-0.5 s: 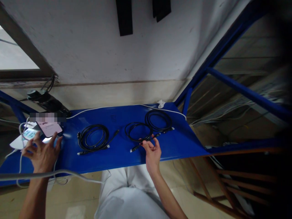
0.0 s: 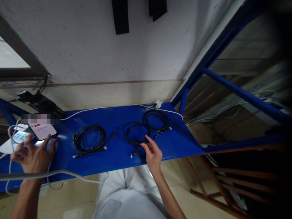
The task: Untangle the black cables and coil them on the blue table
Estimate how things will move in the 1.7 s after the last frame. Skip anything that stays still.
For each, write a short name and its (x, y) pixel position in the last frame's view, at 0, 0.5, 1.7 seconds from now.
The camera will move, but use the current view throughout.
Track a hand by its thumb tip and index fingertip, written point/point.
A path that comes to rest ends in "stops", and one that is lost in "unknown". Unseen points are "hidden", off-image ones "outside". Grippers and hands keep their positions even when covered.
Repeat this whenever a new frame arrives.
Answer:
left hand: (54, 141)/(50, 134) (55, 141)/(50, 134) (58, 131)/(51, 125)
right hand: (142, 143)/(146, 135) (140, 143)/(140, 138) (138, 142)/(137, 136)

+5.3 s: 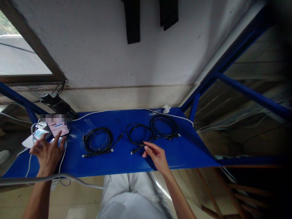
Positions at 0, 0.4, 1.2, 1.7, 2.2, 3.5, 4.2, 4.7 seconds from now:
left hand: (65, 140)/(60, 132) (68, 133)/(63, 126) (61, 143)/(58, 138) (87, 141)/(85, 133) (143, 144)/(148, 141) (143, 149)/(145, 151) (139, 148)/(140, 150) (96, 136)/(97, 134)
right hand: (146, 147)/(143, 142) (146, 147)/(143, 142) (146, 147)/(143, 142) (145, 147)/(142, 142) (145, 147)/(142, 143) (147, 150)/(145, 152) (144, 150)/(142, 149) (123, 132)/(123, 127)

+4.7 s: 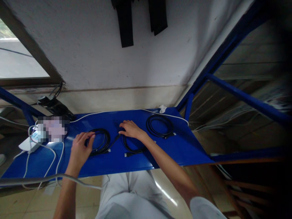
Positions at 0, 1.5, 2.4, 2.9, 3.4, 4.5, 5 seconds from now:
left hand: (93, 137)/(94, 135) (59, 142)/(52, 135) (57, 134)/(50, 129) (57, 140)/(51, 134) (63, 141)/(59, 135) (133, 129)/(134, 128) (134, 131)/(136, 129)
right hand: (120, 133)/(120, 128) (142, 132)/(141, 131) (144, 129)/(144, 127) (150, 134)/(149, 132) (149, 134)/(148, 134) (138, 129)/(135, 130) (136, 128)/(136, 129)

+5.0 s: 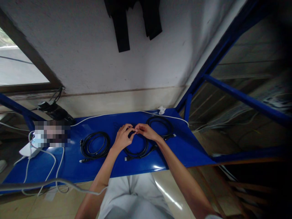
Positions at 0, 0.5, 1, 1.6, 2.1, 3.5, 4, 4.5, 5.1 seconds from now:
coiled black cable: (136, 144) (136, 144) (136, 144) (135, 144) (136, 144) (95, 145) stops
coiled black cable: (160, 127) (160, 127) (160, 127) (160, 127) (160, 127) (160, 127) (152, 132) (139, 138) (138, 138)
left hand: (134, 133)/(135, 131) (135, 131)/(135, 131) (134, 130)/(136, 129) (133, 131)/(134, 133) (134, 131)/(133, 132) (141, 139)/(144, 135) (146, 143)/(153, 143) (125, 150)/(131, 145) (139, 154)/(136, 153)
right hand: (135, 130)/(135, 131) (136, 132)/(134, 131) (136, 132)/(134, 130) (138, 165)/(135, 153) (138, 158)/(136, 157) unknown

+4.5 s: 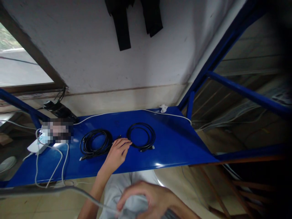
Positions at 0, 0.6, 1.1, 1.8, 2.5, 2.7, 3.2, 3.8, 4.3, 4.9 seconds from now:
left hand: (127, 147)/(133, 143) (141, 151)/(138, 150) (127, 144)/(128, 142) (127, 133)/(129, 133) (139, 152)/(144, 146) (140, 154)/(144, 149) (144, 149)/(143, 144) (145, 148)/(151, 141) (145, 144)/(145, 145) (144, 145)/(144, 146)

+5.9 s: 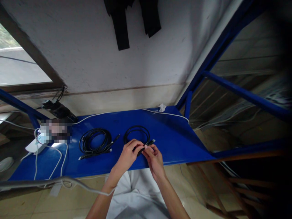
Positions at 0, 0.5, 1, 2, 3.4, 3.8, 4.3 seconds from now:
coiled black cable: (137, 137) (137, 137) (136, 138) (137, 140) (133, 142) stops
left hand: (142, 146)/(144, 147) (144, 145)/(145, 146) (142, 145)/(144, 146) (140, 148)/(145, 148) (132, 154)/(136, 149) (98, 147)/(100, 144) (104, 145)/(105, 141)
right hand: (146, 146)/(149, 147) (145, 147)/(149, 148) (143, 149)/(148, 147) (144, 149)/(147, 147) (141, 141)/(144, 140) (123, 124)/(122, 121) (116, 123)/(116, 123)

